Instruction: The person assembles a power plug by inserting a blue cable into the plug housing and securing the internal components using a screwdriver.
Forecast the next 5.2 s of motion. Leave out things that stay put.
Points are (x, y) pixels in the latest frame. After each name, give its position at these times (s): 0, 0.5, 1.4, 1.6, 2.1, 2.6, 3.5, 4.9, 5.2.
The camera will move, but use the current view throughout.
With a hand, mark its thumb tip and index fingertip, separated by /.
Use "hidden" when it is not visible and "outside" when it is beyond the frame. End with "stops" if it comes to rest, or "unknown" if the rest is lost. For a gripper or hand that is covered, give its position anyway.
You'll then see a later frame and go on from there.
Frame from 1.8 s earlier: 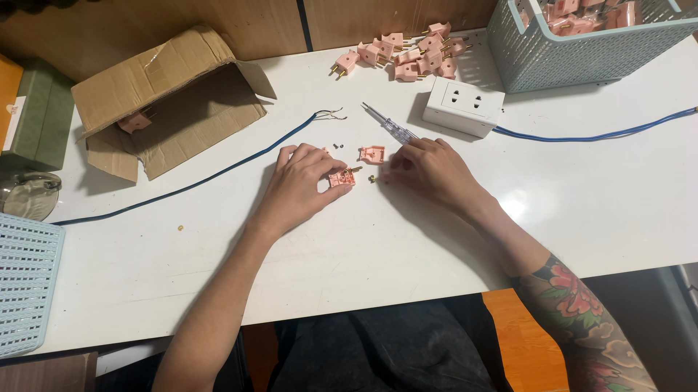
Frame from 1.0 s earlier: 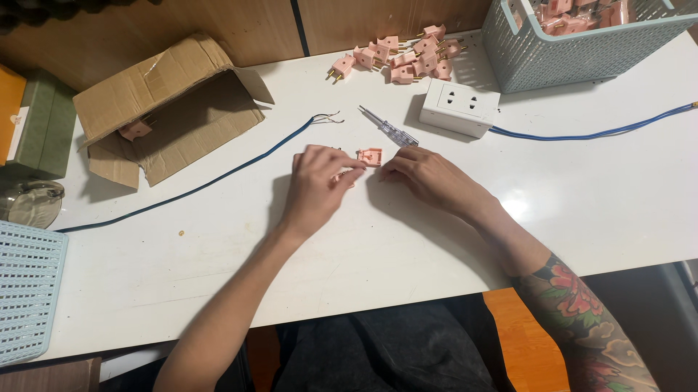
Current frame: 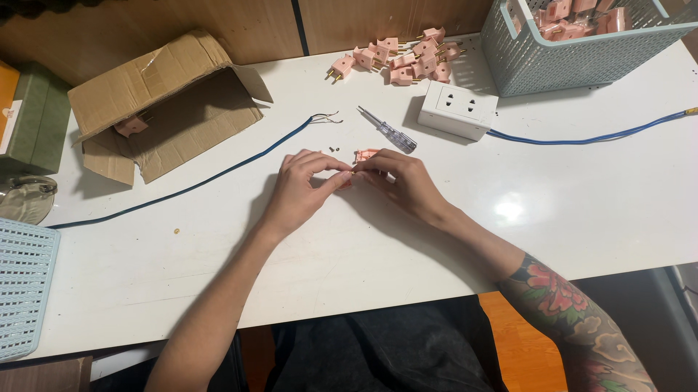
clear-handled screwdriver: (387, 130) (387, 130) (387, 130) (387, 130) (387, 130) (387, 130) (388, 129) (376, 159) (376, 161)
brass plug pin: (353, 171) (346, 180) hidden hidden (352, 182) (358, 184) (359, 184) (362, 189) (364, 191)
left hand: (349, 173)/(350, 168) (339, 192)/(336, 183) (345, 186)/(345, 179) (344, 187)/(344, 182) (337, 193)/(336, 178) (325, 169)/(321, 151) (345, 190)/(343, 162) (355, 195)/(345, 185) (356, 196)/(346, 187)
right hand: (362, 176)/(356, 169) (352, 184)/(347, 180) (354, 184)/(350, 179) (353, 185)/(349, 180) (356, 187)/(353, 180) (387, 153)/(383, 147) (408, 146)/(409, 135) (382, 157)/(380, 141) (384, 158)/(380, 143)

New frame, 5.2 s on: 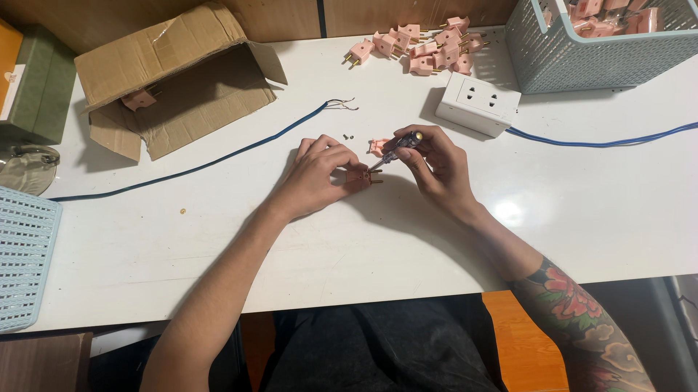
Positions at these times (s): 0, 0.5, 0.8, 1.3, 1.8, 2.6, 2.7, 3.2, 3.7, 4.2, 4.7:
clear-handled screwdriver: (394, 151) (390, 155) (388, 154) (361, 160) (361, 160) (378, 160) (375, 166) (376, 172) (375, 172) (374, 184) (371, 188)
right hand: (402, 149)/(399, 133) (397, 154)/(393, 137) (383, 161)/(394, 119) (353, 153)/(347, 127) (358, 153)/(356, 129) (371, 150)/(370, 122) (371, 152)/(364, 132) (374, 149)/(356, 135) (364, 155)/(360, 131) (362, 156)/(353, 132) (372, 153)/(356, 129)

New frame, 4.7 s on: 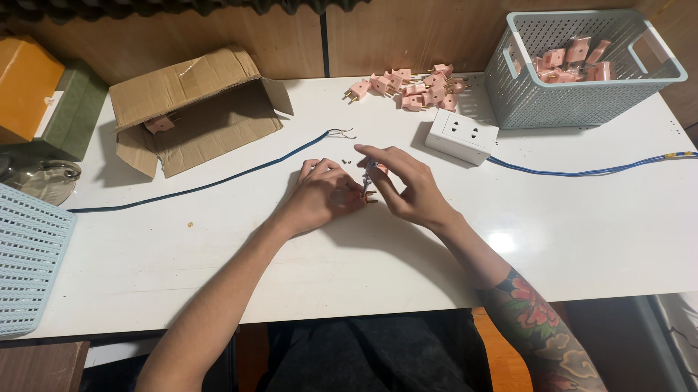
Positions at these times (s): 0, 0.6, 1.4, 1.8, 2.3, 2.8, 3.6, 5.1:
pink plug base half: (359, 197) (359, 195) (358, 199) (357, 200) (357, 200) (357, 200) (359, 199) (325, 146)
pink plug cover half: (381, 169) (381, 169) (381, 169) (375, 170) (361, 175) (362, 172) (355, 194) (317, 142)
clear-handled screwdriver: (368, 174) (379, 169) (401, 144) (381, 146) stops
brass plug pin: (372, 201) (372, 200) (374, 204) (373, 204) (373, 204) (373, 204) (374, 201) (345, 143)
left hand: (366, 206)/(354, 202) (364, 207)/(355, 201) (362, 207)/(360, 184) (357, 190)/(356, 169) (358, 177)/(356, 167) (349, 174)/(346, 156) (344, 214)/(351, 173) (326, 150)/(323, 138)
right hand: (369, 171)/(355, 149) (368, 170)/(361, 145) (413, 157)/(411, 141) (385, 180)/(383, 158) (370, 171)/(357, 167) (369, 185)/(365, 159) (364, 209)/(361, 189) (354, 161)/(352, 157)

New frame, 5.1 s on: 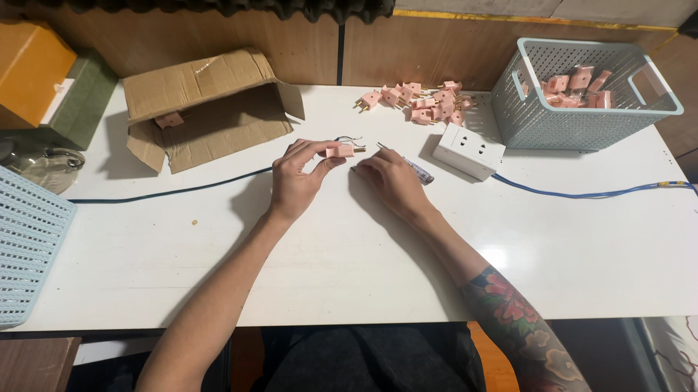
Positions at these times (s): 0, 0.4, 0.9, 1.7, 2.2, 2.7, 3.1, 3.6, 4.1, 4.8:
pink plug base half: (340, 154) (340, 150) (353, 164) (361, 175) (368, 173) (356, 161) (348, 159) (349, 162) (358, 171) (366, 182)
pink plug cover half: (340, 149) (340, 147) (355, 161) (364, 172) (370, 170) (358, 159) (349, 156) (350, 160) (359, 169) (368, 180)
brass plug pin: (360, 151) (358, 145) (367, 164) hidden hidden (372, 160) (364, 156) (365, 160) (373, 171) hidden
small metal nut: (353, 169) (354, 167) hidden hidden hidden (368, 227) hidden hidden hidden hidden
left hand: (340, 158)/(339, 146) (336, 155)/(337, 143) (343, 165)/(347, 164) (362, 177)/(368, 176) (366, 181)/(371, 170) (357, 172)/(355, 162) (348, 168)/(341, 164) (348, 172)/(336, 172) (353, 181)/(347, 179) (365, 190)/(363, 190)
right hand: (364, 169)/(362, 166) (365, 171)/(363, 167) (383, 164)/(383, 161) (368, 177)/(370, 161) (369, 172)/(370, 157) (383, 163)/(382, 152) (373, 230)/(367, 225) (372, 235)/(373, 230) (370, 234)/(376, 231) (376, 188)/(375, 176)

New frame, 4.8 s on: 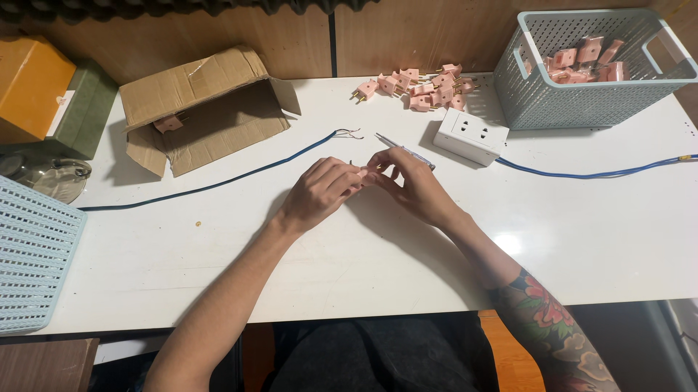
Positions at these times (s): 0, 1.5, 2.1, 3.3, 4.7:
pink plug base half: (362, 174) (354, 155) (361, 162) (345, 149) (345, 150)
pink plug cover half: (362, 172) (351, 153) (359, 160) (344, 146) (344, 148)
clear-handled screwdriver: (404, 150) (404, 150) (404, 150) (387, 167) (380, 170)
small metal screw: (351, 163) hidden hidden (348, 150) (348, 151)
left hand: (362, 182)/(359, 183) (352, 150)/(357, 155) (359, 161)/(363, 164) (339, 148)/(344, 154) (342, 148)/(346, 153)
right hand: (373, 180)/(371, 168) (368, 157)/(372, 153) (367, 162)/(370, 150) (396, 170)/(392, 164) (394, 178)/(382, 173)

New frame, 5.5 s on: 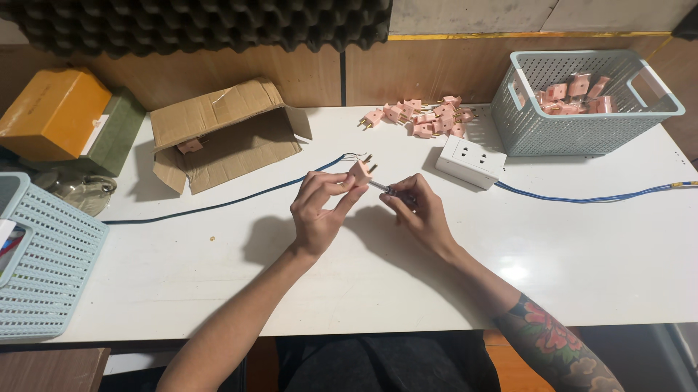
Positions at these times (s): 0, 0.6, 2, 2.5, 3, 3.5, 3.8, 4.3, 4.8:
pink plug base half: (360, 174) (370, 188) (373, 192) (374, 196) (371, 191) (362, 180) (362, 179) (376, 192) (378, 193)
pink plug cover half: (359, 172) (369, 187) (372, 191) (373, 195) (370, 190) (362, 179) (362, 178) (377, 190) (378, 191)
clear-handled screwdriver: (390, 192) (393, 191) (402, 190) (397, 194) (398, 195) (405, 183) (392, 191) hidden hidden
brass plug pin: (372, 168) (386, 185) (389, 190) (390, 194) (388, 191) (380, 179) (379, 176) (394, 193) (395, 196)
left hand: (363, 187)/(354, 184) (367, 198)/(365, 196) (368, 203)/(366, 201) (369, 206)/(369, 205) (365, 201)/(363, 202) (358, 190)/(356, 184) (360, 188)/(358, 166) (370, 202)/(379, 178) (370, 201)/(371, 170)
right hand: (387, 201)/(394, 193) (397, 192)/(387, 189) (395, 197)/(397, 188) (399, 192)/(392, 197) (398, 199)/(396, 197) (406, 187)/(400, 178) (398, 197)/(396, 185) (389, 196)/(381, 176) (387, 203)/(382, 175)

